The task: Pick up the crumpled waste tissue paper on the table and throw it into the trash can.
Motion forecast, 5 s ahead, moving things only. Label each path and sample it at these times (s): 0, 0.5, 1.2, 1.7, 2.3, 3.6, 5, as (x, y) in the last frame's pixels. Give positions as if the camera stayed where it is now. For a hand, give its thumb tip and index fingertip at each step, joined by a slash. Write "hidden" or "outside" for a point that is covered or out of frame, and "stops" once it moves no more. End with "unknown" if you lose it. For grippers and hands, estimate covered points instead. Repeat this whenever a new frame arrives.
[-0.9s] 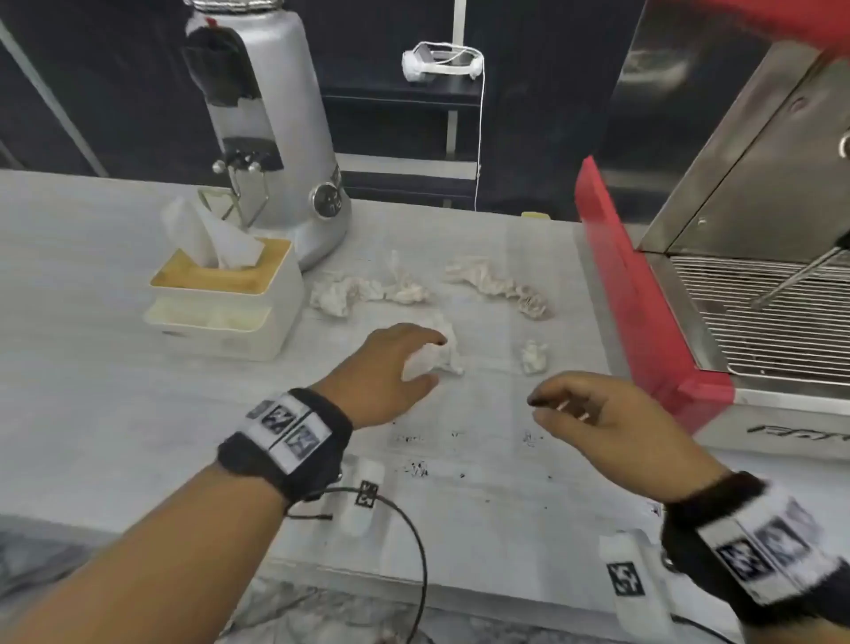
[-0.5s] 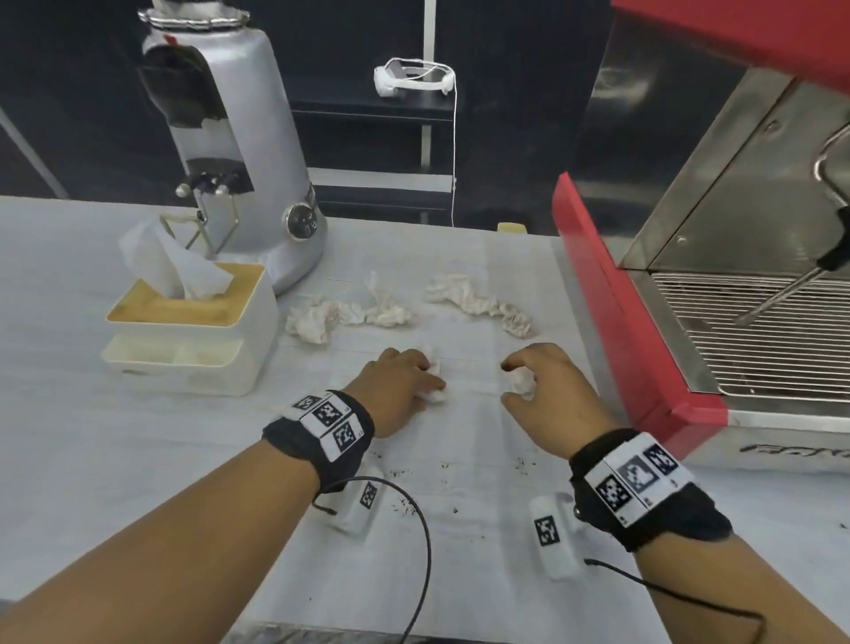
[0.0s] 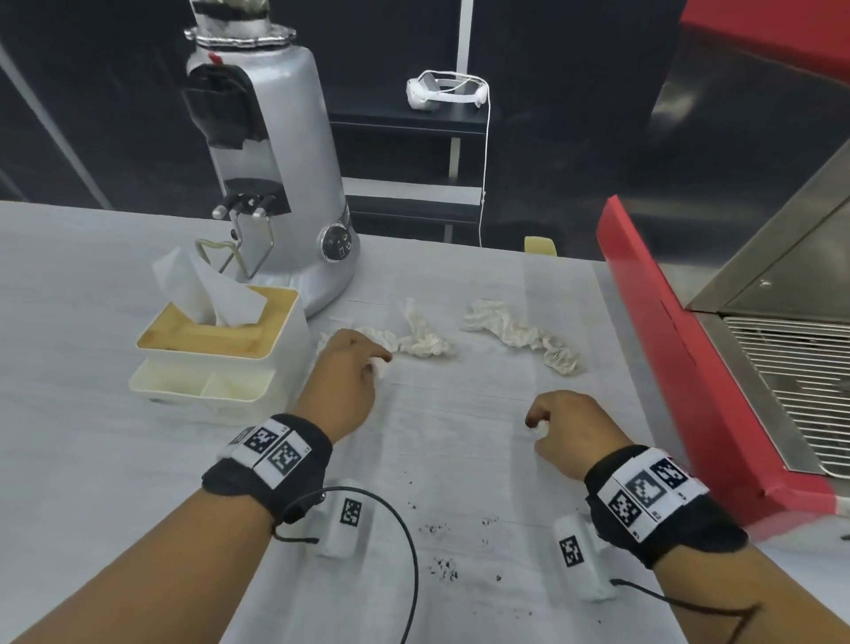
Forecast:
crumpled stained tissue wad: (361, 339) (374, 351) hidden hidden hidden hidden hidden
crumpled white tissue wad: (424, 340) (424, 340) (420, 336) (434, 360) (418, 344) outside outside
long twisted crumpled tissue: (519, 335) (519, 335) (519, 335) (498, 326) (504, 363) outside outside
left hand: (361, 364)/(387, 357) (393, 366)/(372, 336) (428, 347)/(420, 298) (444, 373)/(431, 359) (451, 351)/(413, 348) outside outside
right hand: (546, 436)/(524, 420) (523, 344)/(554, 324) (565, 377)/(560, 360) (479, 344)/(516, 292) (488, 353)/(518, 359) outside unknown

